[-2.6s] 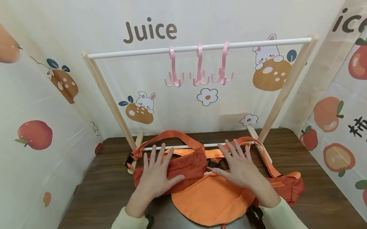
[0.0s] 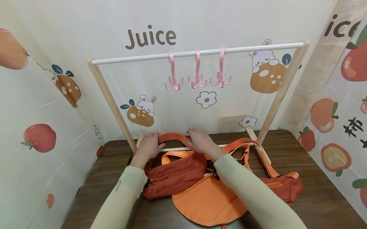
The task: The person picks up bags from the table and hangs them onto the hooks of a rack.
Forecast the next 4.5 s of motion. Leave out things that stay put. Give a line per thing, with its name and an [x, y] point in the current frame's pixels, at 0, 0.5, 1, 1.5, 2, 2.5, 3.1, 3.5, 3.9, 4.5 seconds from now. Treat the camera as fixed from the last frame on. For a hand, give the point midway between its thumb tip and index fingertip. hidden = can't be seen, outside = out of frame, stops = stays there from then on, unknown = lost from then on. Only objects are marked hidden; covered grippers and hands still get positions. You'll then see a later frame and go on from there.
dark red waist bag: [175, 174] [176, 174] [175, 174] [175, 174] [174, 174] [175, 174] [176, 176] [176, 177] [176, 175] [178, 164]
left hand: [161, 139] [159, 143] [158, 143] [158, 136] [157, 130] [161, 127] [165, 122] [163, 117] [158, 111] [160, 112]
right hand: [186, 138] [185, 141] [189, 141] [192, 139] [194, 139] [200, 136] [182, 133] [180, 131] [184, 120] [189, 107]

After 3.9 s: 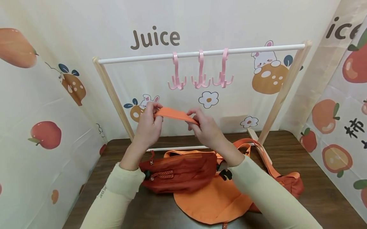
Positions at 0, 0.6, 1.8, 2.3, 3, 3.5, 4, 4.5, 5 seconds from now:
dark red waist bag: [179, 171] [182, 159] [181, 141] [182, 136] [184, 137] [183, 138] [181, 138] [179, 136] [174, 132]
left hand: [161, 110] [164, 111] [156, 74] [158, 70] [159, 77] [158, 81] [161, 90] [158, 97] [158, 99]
right hand: [186, 119] [192, 106] [191, 82] [190, 80] [189, 83] [187, 86] [187, 92] [192, 98] [192, 101]

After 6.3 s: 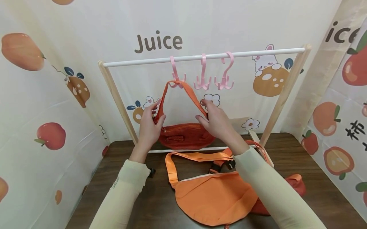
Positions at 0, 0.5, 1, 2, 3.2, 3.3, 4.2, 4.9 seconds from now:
left hand: [161, 110] [160, 113] [162, 121] [173, 136] [191, 156] [191, 157] [193, 157] [203, 160]
right hand: [198, 109] [198, 112] [203, 114] [220, 134] [224, 159] [224, 160] [224, 155] [220, 152]

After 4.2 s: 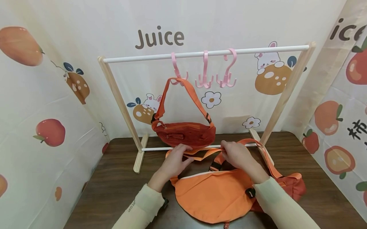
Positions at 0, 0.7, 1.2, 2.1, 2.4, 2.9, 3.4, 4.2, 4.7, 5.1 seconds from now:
bright orange waist bag: [214, 195] [214, 197] [214, 198] [210, 199] [207, 195] [204, 182] [200, 167] [201, 152] [203, 151] [204, 150]
left hand: [193, 155] [204, 158] [202, 148] [187, 123] [185, 119] [180, 106] [179, 91] [185, 78] [188, 75] [190, 79]
right hand: [225, 153] [221, 150] [215, 139] [211, 119] [211, 116] [208, 107] [208, 94] [212, 81] [214, 77] [217, 74]

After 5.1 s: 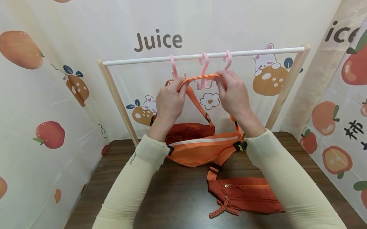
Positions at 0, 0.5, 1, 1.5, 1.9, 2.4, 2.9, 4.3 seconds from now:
left hand: [188, 80] [189, 83] [189, 87] [190, 89] [189, 89] [187, 88] stops
right hand: [215, 76] [217, 77] [215, 81] [213, 82] [212, 84] [217, 80] [214, 83] [211, 84]

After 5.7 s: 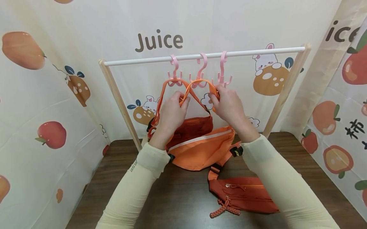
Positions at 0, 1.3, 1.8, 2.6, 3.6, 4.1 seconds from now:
left hand: [188, 99] [182, 107] [181, 113] [184, 127] [199, 147] [203, 154]
right hand: [211, 94] [220, 103] [226, 111] [231, 125] [248, 137] [255, 139]

